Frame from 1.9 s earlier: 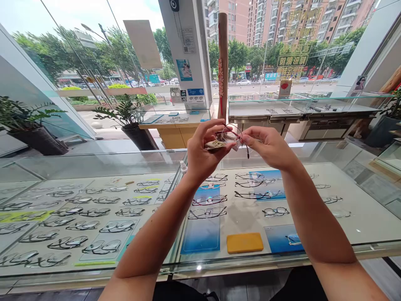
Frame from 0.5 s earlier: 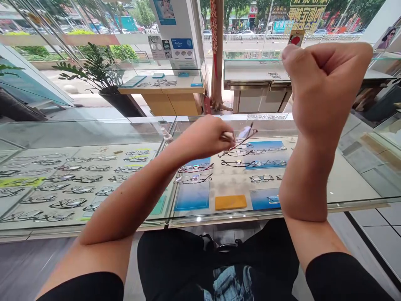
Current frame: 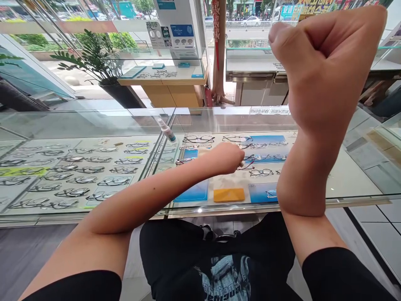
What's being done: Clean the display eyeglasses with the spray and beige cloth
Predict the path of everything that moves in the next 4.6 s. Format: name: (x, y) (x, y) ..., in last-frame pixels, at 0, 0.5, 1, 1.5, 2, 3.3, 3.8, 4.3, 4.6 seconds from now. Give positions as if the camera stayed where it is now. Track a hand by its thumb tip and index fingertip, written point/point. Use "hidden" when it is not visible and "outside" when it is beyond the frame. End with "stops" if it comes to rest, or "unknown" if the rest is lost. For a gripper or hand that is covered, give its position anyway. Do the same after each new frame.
black-framed eyeglasses: (249, 158) (249, 158) (244, 155) (209, 92) (188, 71) (183, 63) (176, 75) (163, 54) (177, 62)
beige cleaning cloth: hidden hidden hidden (188, 103) (170, 105) (164, 97) (159, 83) (160, 95) (166, 95)
left hand: (234, 163)/(233, 165) (235, 156)/(234, 158) (234, 150)/(233, 153) (214, 105)/(207, 108) (203, 88)/(198, 94) (196, 79)/(189, 86) (185, 85)/(182, 90) (188, 69)/(182, 78) (197, 73)/(188, 83)
right hand: (281, 29)/(327, 72) (265, 38)/(319, 76) (268, 26)/(315, 82) outside/(276, 82) (222, 12)/(235, 90) (218, 80)/(233, 70) (240, 60)/(256, 57) (193, 74)/(214, 77) (192, 72)/(216, 78)

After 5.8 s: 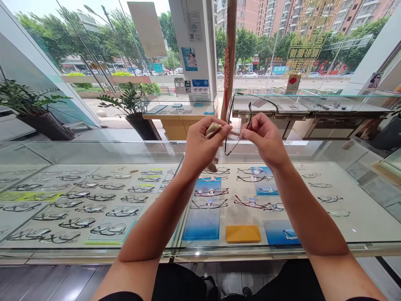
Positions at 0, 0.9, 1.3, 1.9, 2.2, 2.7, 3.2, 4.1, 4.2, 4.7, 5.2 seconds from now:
black-framed eyeglasses: (231, 125) (227, 120) (238, 128) (243, 130) (241, 133) (244, 132) (245, 130) (243, 135) (242, 138) (242, 136) (247, 136)
beige cleaning cloth: (213, 138) (212, 132) (218, 139) (221, 138) (224, 145) (222, 141) (220, 137) (162, 180) (162, 181) (166, 174) hidden
left hand: (237, 128)/(228, 132) (232, 123)/(225, 129) (240, 132)/(235, 135) (230, 139)/(232, 140) (227, 145)/(232, 144) (232, 144)/(234, 143) (234, 139)/(233, 141) (174, 157)/(170, 164) (174, 160)/(172, 165) (176, 155)/(177, 158) (198, 165)/(192, 160)
right hand: (240, 131)/(255, 129) (246, 132)/(260, 129) (230, 145)/(229, 131) (237, 141)/(231, 141) (237, 145)/(233, 147) (240, 143)/(233, 145) (240, 142)/(233, 142) (237, 143)/(231, 152) (237, 143)/(230, 153) (237, 144)/(232, 153) (242, 139)/(235, 151)

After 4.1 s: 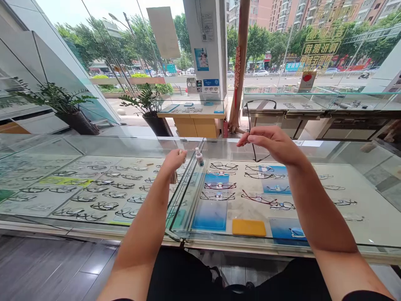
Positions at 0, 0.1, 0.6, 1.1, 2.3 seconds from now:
black-framed eyeglasses: (252, 130) (251, 133) (251, 131) (255, 131) (241, 129)
small spray bottle: (199, 156) (199, 156) (199, 156) (200, 157) (226, 127)
left hand: (186, 151)/(184, 157) (187, 154)/(184, 158) (188, 149)/(189, 153) (208, 159)/(202, 155) (226, 114)/(226, 138)
right hand: (246, 137)/(240, 146) (246, 138)/(240, 147) (246, 138)/(241, 147) (251, 134)/(244, 145) (239, 131)/(235, 143)

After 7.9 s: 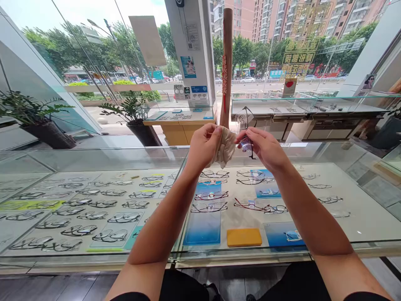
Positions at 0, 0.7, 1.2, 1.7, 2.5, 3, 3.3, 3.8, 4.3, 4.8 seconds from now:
black-framed eyeglasses: (247, 136) (236, 147) (234, 145) (230, 140) (235, 140) (235, 146) (235, 141) (236, 140) (237, 145) (248, 129)
beige cleaning cloth: (224, 147) (221, 146) (225, 141) (223, 135) (229, 135) (230, 141) (230, 145) (228, 147) (230, 151) (232, 150)
left hand: (220, 127)/(220, 137) (214, 125)/(210, 132) (219, 125)/(215, 131) (226, 123)/(219, 126) (240, 138)/(235, 135) (227, 123)/(227, 139) (229, 133)/(230, 138) (242, 144)/(235, 138) (228, 123)/(226, 143) (234, 134)/(236, 137)
right hand: (243, 129)/(238, 141) (229, 142)/(226, 152) (227, 143)/(225, 152) (224, 139)/(221, 149) (235, 141)/(233, 154) (231, 146)/(230, 159) (236, 143)/(234, 150) (236, 144)/(235, 151) (231, 148)/(232, 153) (248, 127)/(244, 133)

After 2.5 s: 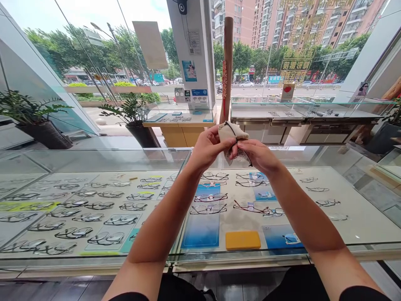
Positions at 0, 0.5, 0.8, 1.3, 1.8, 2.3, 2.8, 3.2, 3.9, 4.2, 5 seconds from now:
black-framed eyeglasses: (236, 142) (235, 148) (236, 144) (237, 143) (238, 147) (248, 132) (244, 134) (247, 135) (247, 133) (245, 137) (245, 133)
beige cleaning cloth: (230, 137) (230, 143) (231, 147) (229, 149) (231, 153) (233, 152) (237, 158) (239, 159) (239, 154) (234, 155) (236, 156)
left hand: (241, 140)/(236, 138) (229, 126)/(227, 141) (230, 135)/(231, 140) (243, 146)/(235, 140) (229, 126)/(227, 145) (235, 136)/(236, 139) (241, 140)/(245, 150) (244, 141)/(247, 148) (251, 143)/(247, 143) (244, 137)/(243, 147) (243, 137)/(246, 138)
right hand: (236, 143)/(234, 156) (232, 148)/(231, 160) (236, 146)/(234, 152) (237, 146)/(236, 153) (232, 150)/(232, 155) (248, 130)/(245, 136) (244, 132)/(240, 137) (246, 130)/(241, 136) (245, 130)/(238, 134) (241, 134)/(234, 137) (242, 131)/(234, 133)

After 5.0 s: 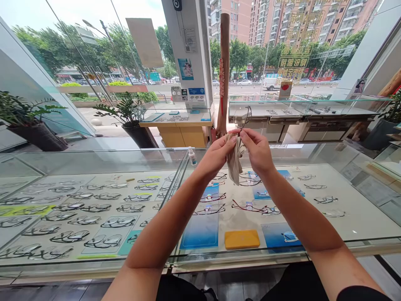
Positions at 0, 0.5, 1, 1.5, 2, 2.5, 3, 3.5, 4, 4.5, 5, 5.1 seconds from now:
black-framed eyeglasses: (242, 132) (242, 132) (243, 133) (239, 134) (247, 133) (241, 134) (247, 126) (234, 138) (225, 150) (214, 167) stops
beige cleaning cloth: (234, 156) (230, 156) (230, 154) (230, 153) (237, 152) (228, 150) (211, 147) (157, 181) (165, 180) (157, 187) stops
left hand: (240, 137)/(243, 137) (238, 135)/(242, 139) (245, 148)/(245, 140) (240, 135)/(239, 138) (244, 145)/(247, 149) (242, 139)/(241, 140) (206, 124)/(209, 136) (162, 158)/(165, 163) (173, 162)/(170, 159) (216, 178)/(200, 156) (213, 176)/(199, 160) (211, 174)/(196, 158)
right hand: (239, 131)/(231, 132) (238, 134)/(229, 134) (239, 132)/(231, 134) (238, 133)/(228, 139) (246, 128)/(237, 132) (239, 132)/(229, 134) (245, 127)/(235, 131) (234, 138)/(231, 145) (231, 153)/(234, 162) (217, 168)/(222, 177) (218, 168)/(219, 170) (222, 171)/(222, 157)

